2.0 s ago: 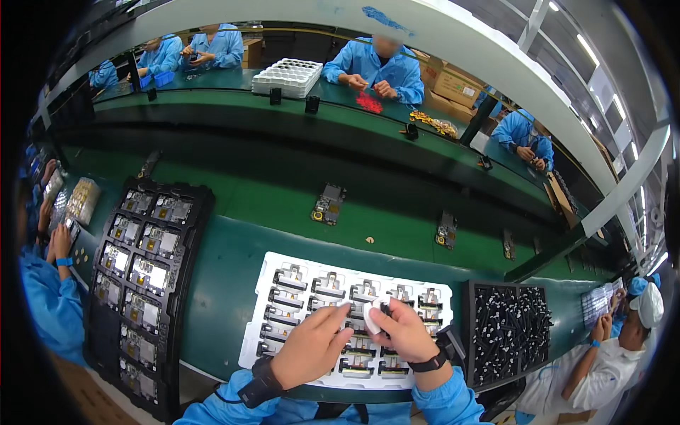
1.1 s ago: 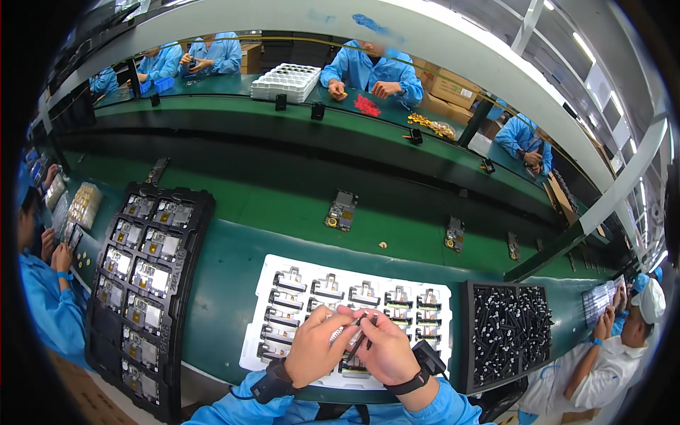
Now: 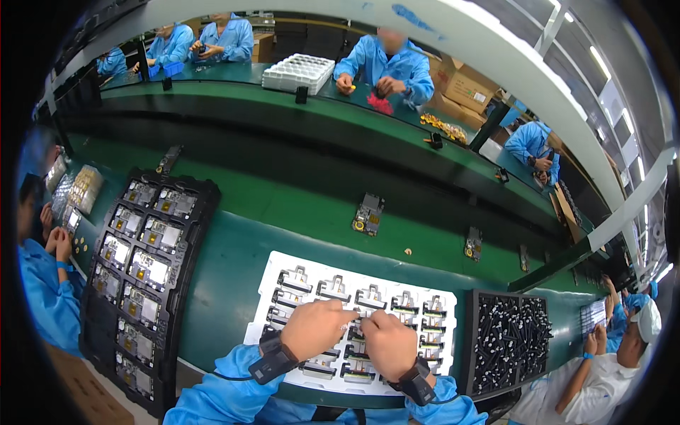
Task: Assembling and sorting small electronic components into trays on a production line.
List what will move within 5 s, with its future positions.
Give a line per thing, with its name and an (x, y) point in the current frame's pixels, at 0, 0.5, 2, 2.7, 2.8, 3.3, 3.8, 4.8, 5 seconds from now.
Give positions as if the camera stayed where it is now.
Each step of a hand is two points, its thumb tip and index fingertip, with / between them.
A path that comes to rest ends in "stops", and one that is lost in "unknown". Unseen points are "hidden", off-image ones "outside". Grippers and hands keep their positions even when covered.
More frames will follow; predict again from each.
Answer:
right hand: (365, 333)/(365, 331) (368, 334)/(368, 322) (434, 319)/(426, 320) (367, 322)/(368, 318) (365, 323)/(365, 319) (370, 327)/(369, 324) (369, 329)/(369, 321) (369, 324)/(368, 319) (365, 322)/(364, 312)

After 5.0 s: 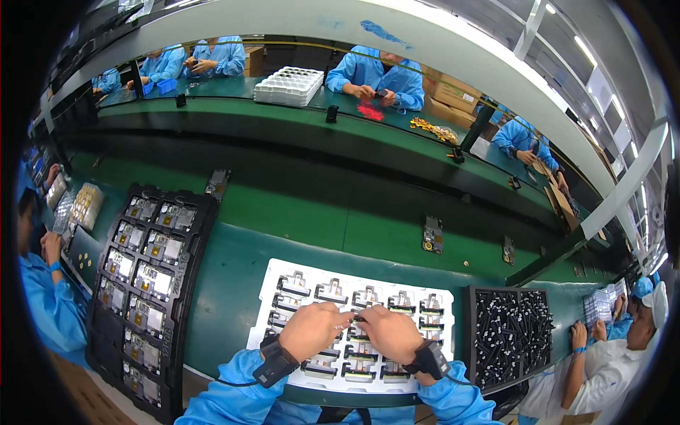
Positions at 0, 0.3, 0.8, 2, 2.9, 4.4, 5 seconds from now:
small white wiping cloth: hidden (405, 329) hidden (311, 317) hidden hidden (404, 331)
metal component with black bar: (365, 297) (365, 297) (365, 297) (365, 297) (365, 297) (366, 337) (368, 338)
left hand: (347, 327)/(352, 319) (363, 338)/(365, 322) (362, 341)/(365, 334) (306, 287)/(308, 303) (345, 350)/(357, 335) (361, 344)/(367, 325) (351, 343)/(363, 332)
right hand: (364, 324)/(363, 314) (398, 304)/(386, 303) (369, 321)/(352, 315) (534, 311)/(537, 298) (378, 312)/(378, 309) (362, 354)/(367, 338) (392, 337)/(391, 325)

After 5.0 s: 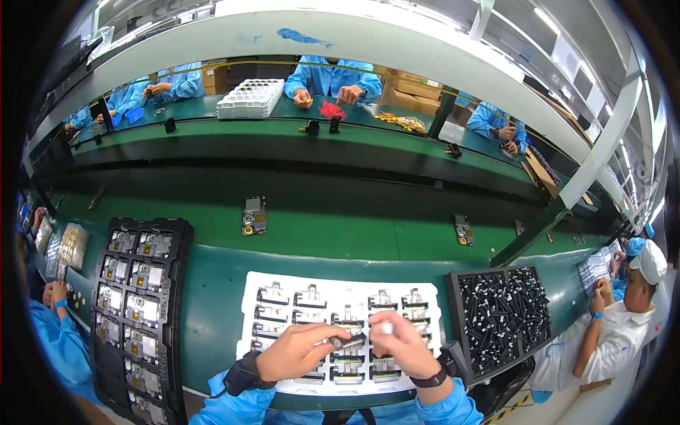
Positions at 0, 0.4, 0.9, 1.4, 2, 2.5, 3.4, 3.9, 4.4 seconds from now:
metal component with black bar: (348, 340) (347, 299) stops
left hand: (334, 346)/(344, 334) (311, 315)/(312, 289) (324, 325)/(325, 297) (322, 328)/(325, 307) (319, 332)/(323, 320) (353, 378)/(354, 364) (300, 378)/(310, 370) (418, 413)/(425, 385) outside/(444, 385)
right hand: (374, 335)/(372, 324) (355, 304)/(360, 300) (356, 308)/(361, 300) (357, 307)/(359, 305) (344, 298)/(346, 297) (358, 344)/(339, 347) (513, 301)/(520, 285) (432, 420)/(416, 389) (431, 419)/(424, 416)

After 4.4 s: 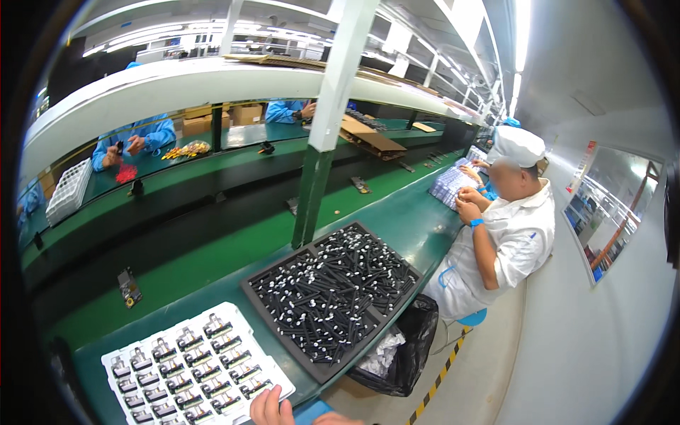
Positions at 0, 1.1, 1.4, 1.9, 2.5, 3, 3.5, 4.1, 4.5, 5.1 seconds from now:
metal component with black bar: hidden (169, 424) (169, 424) (169, 424) hidden hidden hidden hidden hidden outside
left hand: outside/(283, 398) outside outside/(167, 420) outside outside outside outside outside outside/(184, 422) outside/(172, 418)
right hand: outside (373, 376)/(378, 368) (250, 419)/(241, 417) (208, 414)/(202, 407) (197, 422)/(199, 420) outside/(206, 424) (211, 424)/(202, 422) outside/(199, 421) outside/(203, 424) outside/(197, 424)

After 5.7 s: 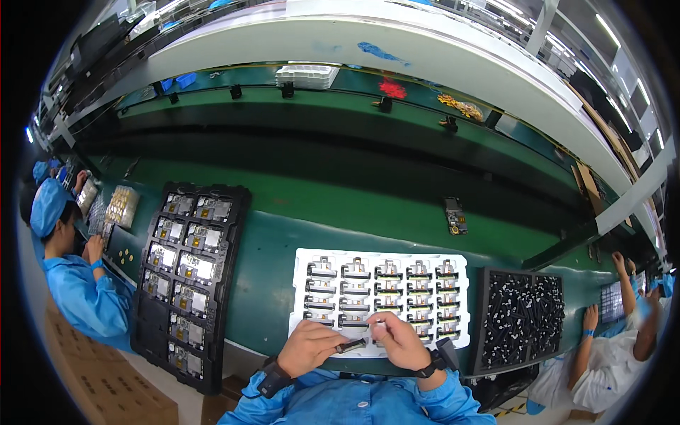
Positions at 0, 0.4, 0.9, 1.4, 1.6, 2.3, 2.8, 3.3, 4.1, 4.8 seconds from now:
metal component with black bar: (352, 344) (349, 328) (349, 338) (353, 345) (353, 347) (351, 340) stops
left hand: (337, 349)/(346, 340) (337, 347)/(349, 337) (337, 347)/(343, 343) (339, 348)/(340, 342) (340, 351)/(341, 345) (319, 356)/(321, 341) (324, 352)/(323, 342) (325, 351)/(325, 340) (322, 351)/(326, 339) (325, 346)/(324, 342)
right hand: (369, 336)/(367, 330) (359, 331)/(358, 324) (362, 333)/(357, 326) (365, 345)/(367, 338) (355, 357)/(356, 348) (361, 330)/(357, 315) (353, 330)/(353, 324) (350, 329)/(352, 321) (365, 307)/(361, 306) (356, 321)/(352, 314)

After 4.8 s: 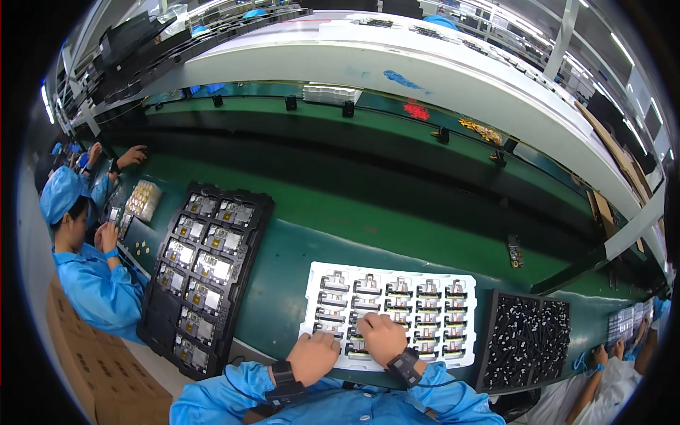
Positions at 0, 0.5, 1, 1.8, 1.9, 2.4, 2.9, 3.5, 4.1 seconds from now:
white plastic component tray: (392, 318) (392, 318) (392, 318) (392, 318) (392, 318) (392, 318) (392, 318) (377, 320) (375, 317)
small white wiping cloth: hidden hidden hidden (382, 316) (384, 313) (372, 314) (422, 321) (476, 329) (473, 341)
left hand: (331, 354)/(331, 351) (330, 358)/(328, 356) (331, 358)/(329, 353) (348, 315)/(348, 309) (352, 307)/(353, 303) (376, 313)/(368, 293) (376, 323)/(369, 295) (328, 363)/(337, 341) (312, 325)/(322, 309)
right hand: (364, 333)/(361, 326) (362, 329)/(362, 323) (365, 329)/(361, 321) (367, 322)/(364, 314) (373, 314)/(366, 309) (373, 315)/(370, 300) (429, 312)/(422, 304) (471, 338)/(485, 318) (342, 330)/(343, 323)

